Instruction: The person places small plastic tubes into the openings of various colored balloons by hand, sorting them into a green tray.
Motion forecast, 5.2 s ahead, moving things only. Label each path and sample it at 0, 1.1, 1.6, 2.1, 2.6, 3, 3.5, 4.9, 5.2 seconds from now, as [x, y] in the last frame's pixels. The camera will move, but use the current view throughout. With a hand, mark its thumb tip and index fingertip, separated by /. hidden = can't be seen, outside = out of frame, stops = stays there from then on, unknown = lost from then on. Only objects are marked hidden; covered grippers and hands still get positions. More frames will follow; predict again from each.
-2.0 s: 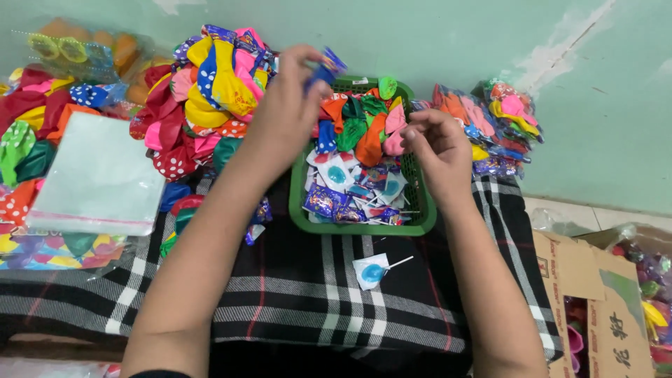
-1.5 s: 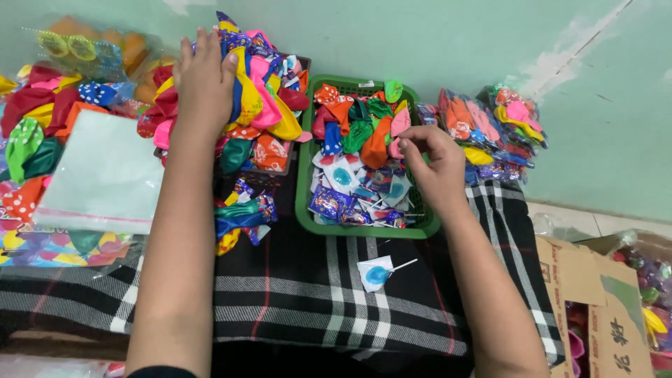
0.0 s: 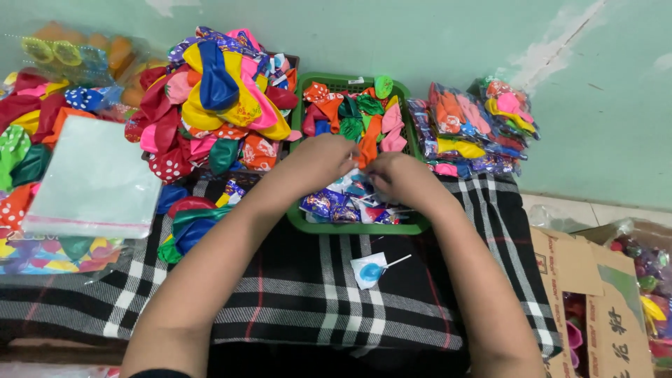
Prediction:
orange balloon: [369, 144] [369, 144] hidden hidden hidden hidden [351, 149] [346, 136] [367, 151]
lollipop in purple and white wrapper: [374, 181] [387, 128] [393, 128] [389, 139] [365, 157] [360, 161] [367, 147] [379, 154] [451, 116]
left hand: [352, 162]/[354, 157] [377, 142]/[376, 134] [390, 150]/[383, 145] [385, 143]/[372, 147] [353, 139]/[361, 128] [347, 143]/[355, 136] [350, 128]/[350, 133] [349, 117]/[355, 94] [373, 136]/[380, 113]
right hand: [377, 181]/[369, 175] [398, 138]/[388, 134] [392, 141]/[398, 140] [377, 149]/[380, 148] [366, 171]/[373, 178] [360, 177]/[370, 185] [364, 158]/[365, 154] [378, 156]/[373, 149] [450, 121]/[444, 123]

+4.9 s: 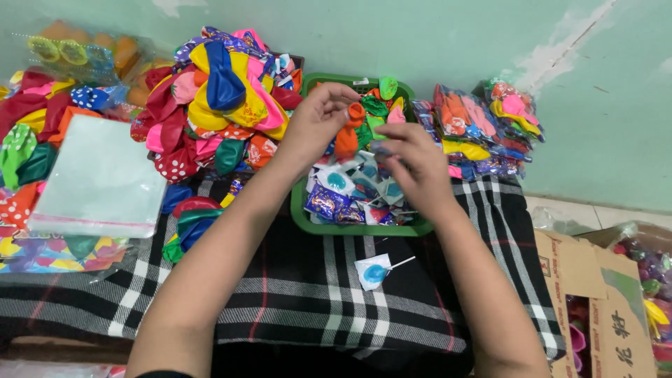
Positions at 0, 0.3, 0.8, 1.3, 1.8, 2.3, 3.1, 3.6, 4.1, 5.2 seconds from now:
orange balloon: [349, 135] [369, 151] [365, 167] [382, 162] [367, 173] [371, 172] [387, 179] [376, 190] [377, 180] [212, 46]
lollipop in purple and white wrapper: [382, 153] [455, 116] [443, 116] [441, 116] [406, 129] [398, 117] [407, 124] [396, 136] [399, 128] [209, 27]
left hand: [351, 116]/[358, 93] [376, 135]/[383, 112] [387, 142]/[390, 114] [388, 148]/[394, 121] [397, 147]/[397, 119] [387, 139]/[382, 113] [389, 143]/[395, 134] [386, 147]/[387, 143] [392, 154]/[387, 108] [255, 70]/[224, 35]
right hand: [381, 156]/[376, 148] [453, 120]/[447, 123] [426, 131]/[428, 129] [421, 129]/[424, 129] [390, 141]/[398, 138] [399, 135]/[399, 130] [415, 136]/[417, 134] [400, 150]/[405, 149] [407, 146]/[409, 147] [401, 144]/[398, 136]

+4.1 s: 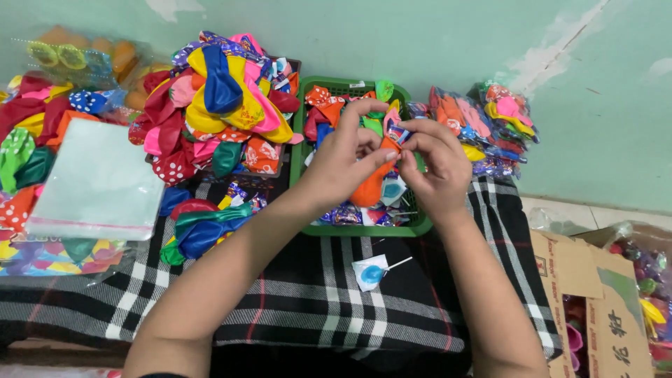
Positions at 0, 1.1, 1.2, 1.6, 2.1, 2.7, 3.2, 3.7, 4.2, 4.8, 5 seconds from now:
orange balloon: [373, 182] [209, 50] [210, 43] [211, 80] stops
lollipop in purple and white wrapper: [395, 129] [205, 31] [208, 26] hidden hidden hidden hidden hidden hidden hidden hidden
lollipop in purple and white wrapper: hidden hidden hidden hidden [387, 145] [369, 165] [369, 159] [378, 158] [386, 156] [380, 146] [384, 165]
left hand: [388, 155]/[382, 110] [251, 73]/[219, 39] [247, 60]/[226, 30] [351, 103]/[359, 75] [362, 153]/[369, 140] [360, 156]/[358, 149] [350, 131]/[362, 145] [367, 165]/[368, 151] [372, 177]/[371, 155] [360, 155]/[362, 148] [364, 168]/[368, 165]
right hand: [403, 147]/[405, 149] [397, 146]/[394, 138] [395, 148]/[393, 141] [391, 161]/[381, 157] [397, 152]/[389, 142] [375, 157]/[373, 148] [380, 159]/[369, 146] [373, 168]/[364, 149] [379, 168]/[381, 137] [401, 152]/[393, 128] [385, 174]/[378, 150]

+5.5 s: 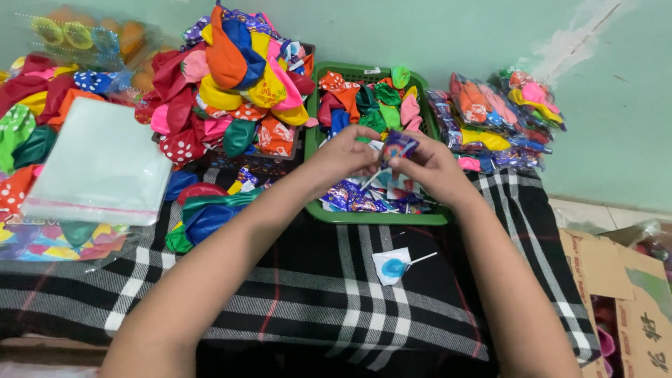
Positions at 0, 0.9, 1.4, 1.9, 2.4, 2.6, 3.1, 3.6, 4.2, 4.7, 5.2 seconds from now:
lollipop in purple and white wrapper: [396, 148] [408, 131] [402, 126] [394, 142] [423, 124] [418, 126] [430, 121] [470, 113] [428, 135] [409, 136] [403, 132]
green balloon: [372, 120] [372, 120] [372, 120] [376, 138] [380, 153] [385, 161] [397, 153] [378, 151] [380, 152] [379, 158] [374, 163]
left hand: [378, 154]/[377, 136] [353, 138]/[362, 118] [366, 149]/[377, 141] [362, 128]/[371, 123] [372, 155]/[371, 154] [381, 164]/[385, 151] [371, 143]/[385, 126] [378, 146]/[377, 120] [383, 149]/[384, 130] [388, 152]/[390, 135] [389, 154]/[388, 121]
right hand: [393, 166]/[391, 162] [403, 140]/[401, 140] [399, 138]/[402, 138] [385, 157]/[390, 157] [417, 130]/[417, 132] [410, 134]/[402, 128] [425, 126]/[426, 131] [458, 117]/[460, 121] [415, 133]/[417, 140] [397, 141]/[401, 142] [393, 143]/[395, 143]

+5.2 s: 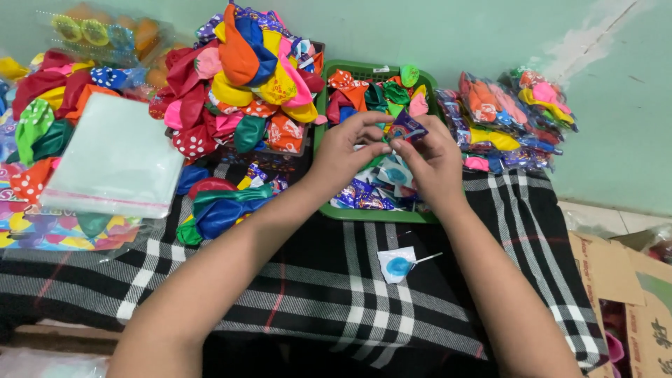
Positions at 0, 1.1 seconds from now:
green balloon: [374, 161] [370, 175]

